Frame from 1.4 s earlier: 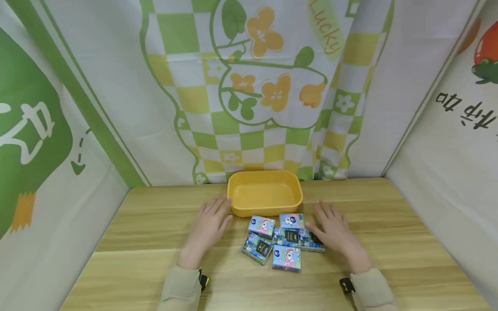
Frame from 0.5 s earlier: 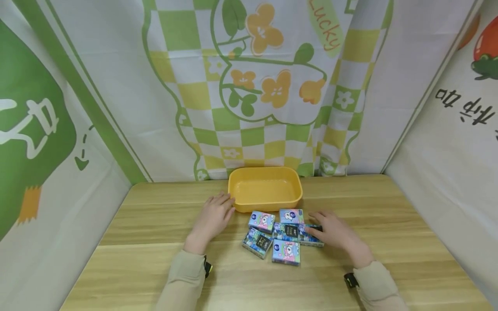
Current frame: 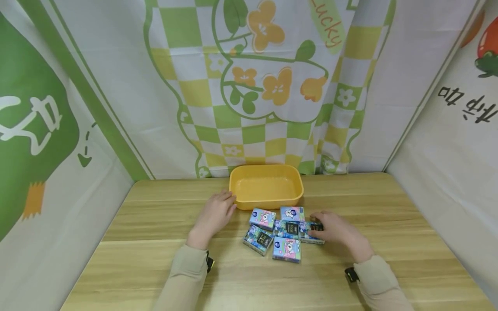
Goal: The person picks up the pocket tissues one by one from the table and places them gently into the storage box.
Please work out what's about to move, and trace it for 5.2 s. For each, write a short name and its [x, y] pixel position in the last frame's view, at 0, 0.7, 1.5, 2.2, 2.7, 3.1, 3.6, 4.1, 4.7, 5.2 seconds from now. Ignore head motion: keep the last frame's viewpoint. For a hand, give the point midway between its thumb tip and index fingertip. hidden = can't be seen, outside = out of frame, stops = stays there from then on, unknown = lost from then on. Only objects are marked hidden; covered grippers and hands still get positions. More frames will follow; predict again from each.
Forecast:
blue floral tissue pack with black label: [312, 232] [312, 232] [312, 232] [312, 232] [312, 231] [312, 230] [314, 227] [314, 221] [308, 208] [300, 200]
right hand: [301, 222] [302, 227] [306, 228] [307, 228] [308, 227] [309, 226] [310, 225] [311, 218] [306, 207] [299, 199]

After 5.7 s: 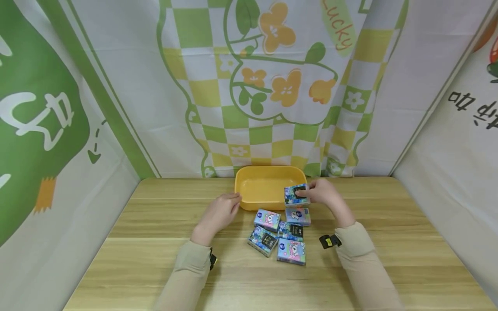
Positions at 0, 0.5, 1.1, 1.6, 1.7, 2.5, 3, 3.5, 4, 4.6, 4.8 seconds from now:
blue floral tissue pack with black label: [297, 195] [292, 190] [280, 184] [271, 181] [270, 181] [259, 182] [256, 183] [253, 184] stops
right hand: [296, 193] [290, 190] [279, 183] [265, 176] [263, 169] [259, 170] [251, 180] stops

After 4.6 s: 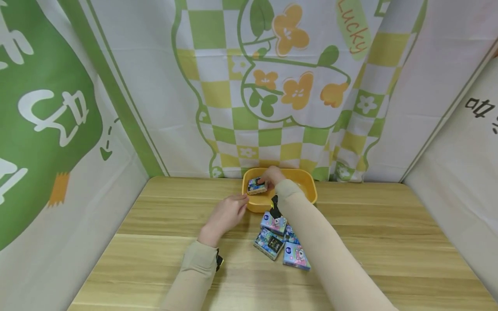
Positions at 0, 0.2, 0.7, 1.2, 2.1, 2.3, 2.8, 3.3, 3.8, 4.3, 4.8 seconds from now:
right hand: [254, 182] [255, 182] [256, 183] [256, 184] [257, 185] [257, 186] [257, 186] [258, 185] [262, 178] [265, 176] [272, 175]

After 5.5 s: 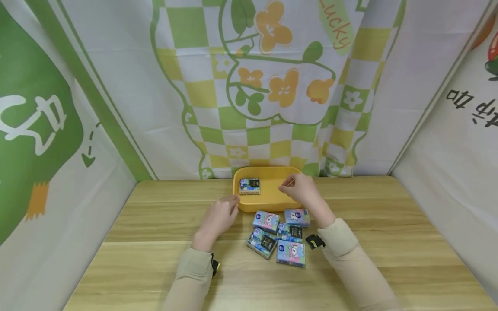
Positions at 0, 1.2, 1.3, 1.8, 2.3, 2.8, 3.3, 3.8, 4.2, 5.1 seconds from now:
right hand: [273, 187] [287, 214] [287, 216] [289, 222] [290, 226] [290, 231] [290, 231] stops

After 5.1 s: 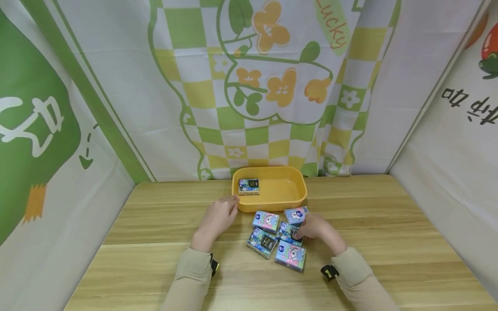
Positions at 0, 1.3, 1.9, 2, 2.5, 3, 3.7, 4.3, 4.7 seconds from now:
blue floral tissue pack with black label: [289, 233] [292, 233] [294, 231] [294, 231] [297, 228] [298, 224] [299, 215] [298, 206] [295, 201]
right hand: [291, 234] [292, 232] [294, 228] [294, 228] [295, 222] [295, 219] [295, 208] [293, 202] [292, 197]

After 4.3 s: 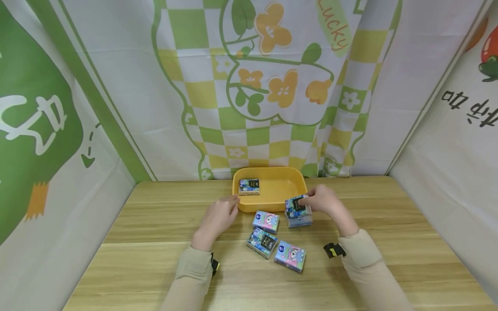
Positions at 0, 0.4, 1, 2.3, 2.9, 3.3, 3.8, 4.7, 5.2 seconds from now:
blue floral tissue pack with black label: [298, 206] [296, 201] [291, 196] [282, 188] [280, 187] [278, 186] [277, 186] [273, 186] [272, 185]
right hand: [294, 202] [292, 197] [288, 190] [279, 180] [276, 176] [275, 177] [273, 178] [269, 179] [268, 178]

